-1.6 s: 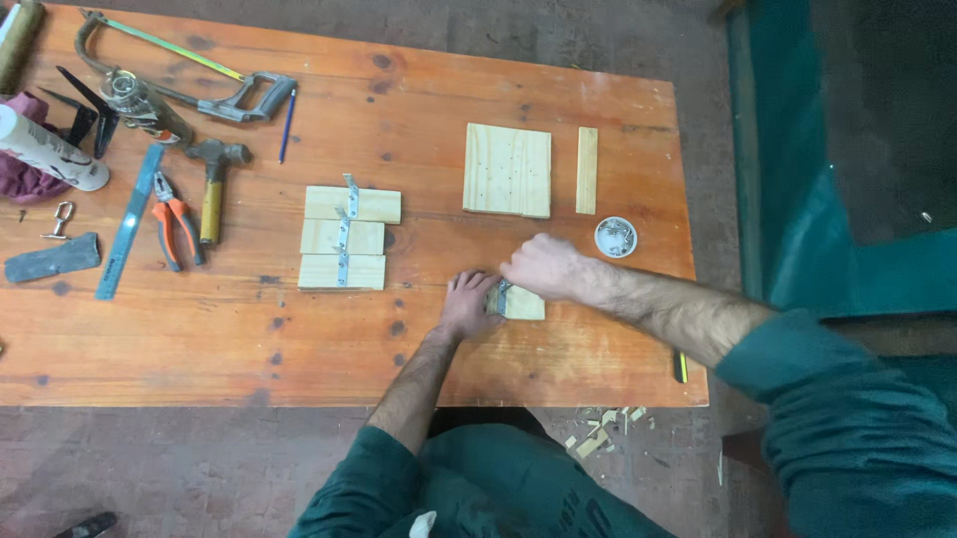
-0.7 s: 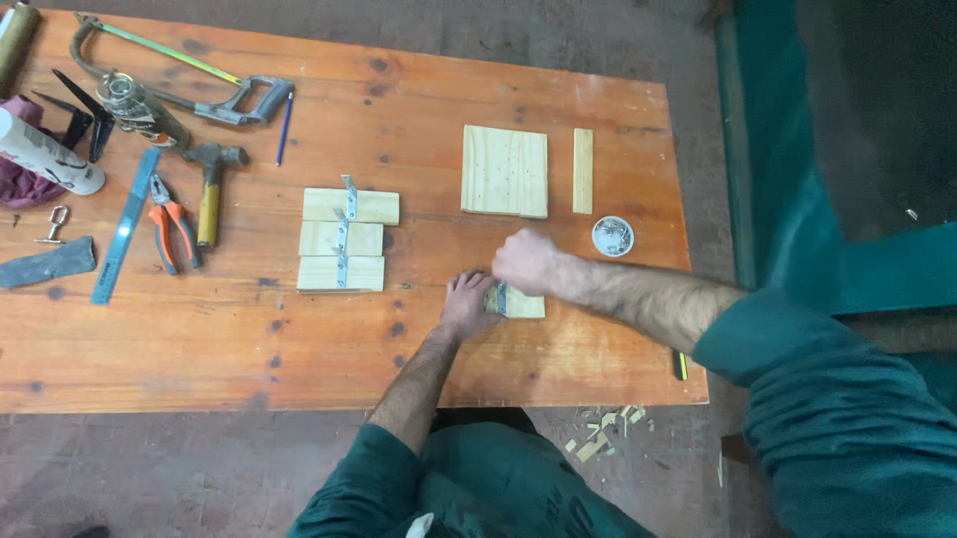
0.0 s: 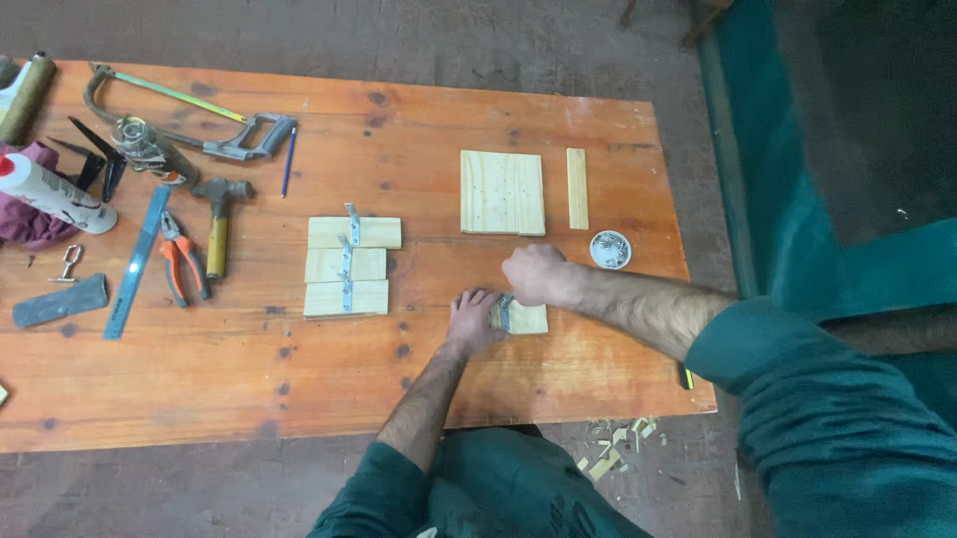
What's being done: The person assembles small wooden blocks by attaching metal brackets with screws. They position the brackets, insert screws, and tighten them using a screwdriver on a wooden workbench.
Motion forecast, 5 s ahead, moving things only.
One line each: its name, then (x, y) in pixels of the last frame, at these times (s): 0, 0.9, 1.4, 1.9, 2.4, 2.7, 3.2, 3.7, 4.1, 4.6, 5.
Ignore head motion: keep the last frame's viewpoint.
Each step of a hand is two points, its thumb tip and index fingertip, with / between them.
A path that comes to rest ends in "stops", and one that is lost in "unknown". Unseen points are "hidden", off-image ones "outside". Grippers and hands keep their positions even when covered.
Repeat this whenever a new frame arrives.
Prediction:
right hand: (517, 287)/(521, 286) (538, 287)/(537, 286) (525, 292)/(527, 296) (522, 297)/(523, 301) (530, 294)/(525, 292) (525, 291)/(526, 288) (526, 288)/(530, 288) (512, 294)/(520, 288) (504, 305)/(507, 306) (511, 302)/(514, 310) (511, 286)/(519, 285)

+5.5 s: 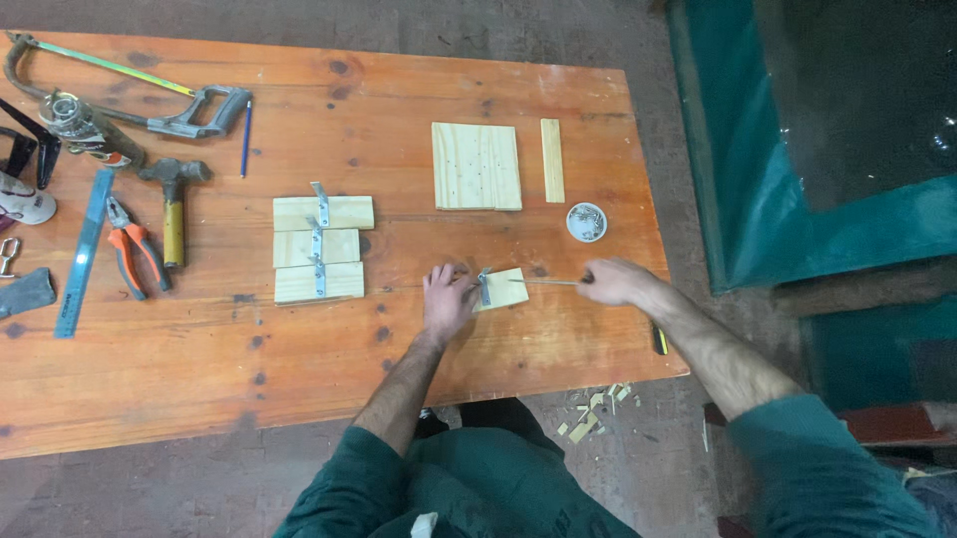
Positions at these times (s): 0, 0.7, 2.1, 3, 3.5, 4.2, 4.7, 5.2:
long screwdriver with dark handle: (561, 282) (609, 284) (665, 270) (584, 272) (545, 270) (523, 272) (541, 289) (532, 292)
small metal screw: hidden hidden hidden (565, 255) (463, 291) (469, 302) stops
left hand: (478, 292)/(477, 286) (487, 289)/(489, 283) (584, 234)/(574, 227) (567, 261)/(568, 253) (462, 292)/(462, 287) (462, 305)/(469, 296) (474, 308)/(476, 300) (477, 307)/(477, 300)
right hand: (575, 289)/(591, 293) (624, 291)/(628, 291) (682, 276)/(679, 279) (597, 282)/(593, 277) (554, 291)/(551, 289) (536, 289)/(533, 290) (560, 303)/(559, 297) (557, 301)/(557, 288)

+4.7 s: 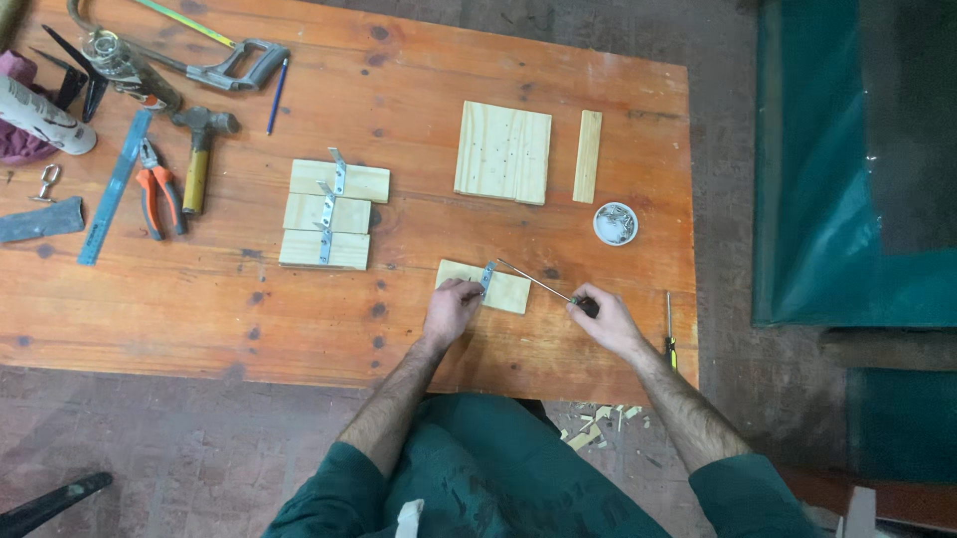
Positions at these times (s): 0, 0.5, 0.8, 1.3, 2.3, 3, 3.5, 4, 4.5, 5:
long screwdriver with dark handle: (552, 290) (538, 292) (522, 287) (515, 288) (510, 281) (485, 291) (492, 286) (488, 283) stops
right hand: (569, 308)/(569, 302) (562, 305)/(564, 291) (548, 293)/(553, 284) (533, 296)/(545, 289) (516, 283)/(529, 283) (488, 283)/(486, 277) (496, 289)/(503, 274) (502, 278)/(493, 268) (498, 271)/(497, 267) (492, 276)/(493, 269)

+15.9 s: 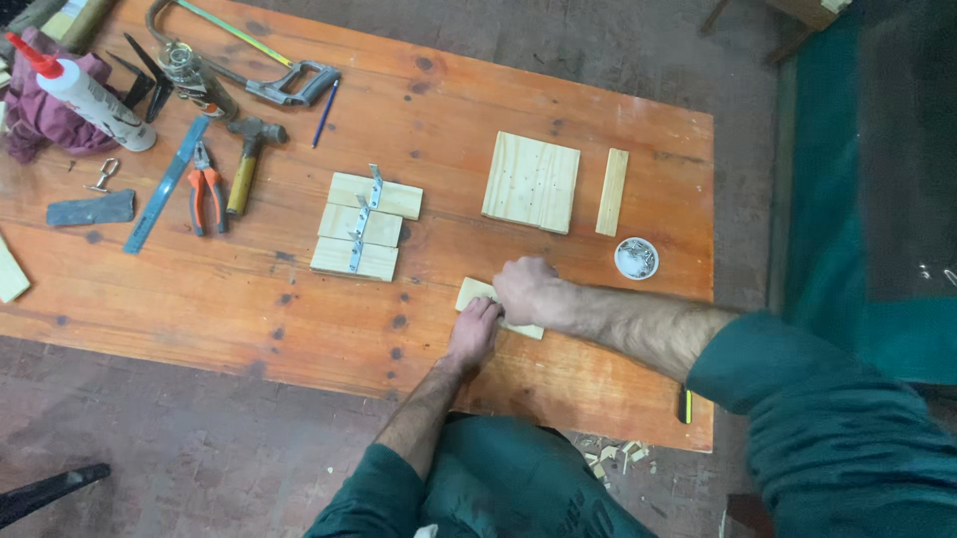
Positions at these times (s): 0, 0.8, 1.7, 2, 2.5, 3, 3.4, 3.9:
small wooden block with metal bracket: (499, 308) (502, 310) (502, 307) (503, 307) (503, 313) (450, 319) (363, 313) (345, 305)
long screwdriver with dark handle: (504, 314) (515, 305) (507, 308) (507, 306) (558, 321) (513, 328) (459, 311) (464, 307)
left hand: (499, 320)/(505, 314) (502, 320)/(506, 313) (503, 321)/(506, 313) (499, 322)/(506, 314) (508, 328)/(507, 315) (455, 326)/(451, 318) (368, 326)/(364, 316) (349, 314)/(344, 310)
right hand: (511, 306)/(511, 299) (535, 302)/(532, 296) (524, 304)/(514, 299) (508, 295)/(512, 289) (572, 325)/(584, 333) (529, 332)/(532, 332) (478, 320)/(477, 319) (484, 324)/(482, 307)

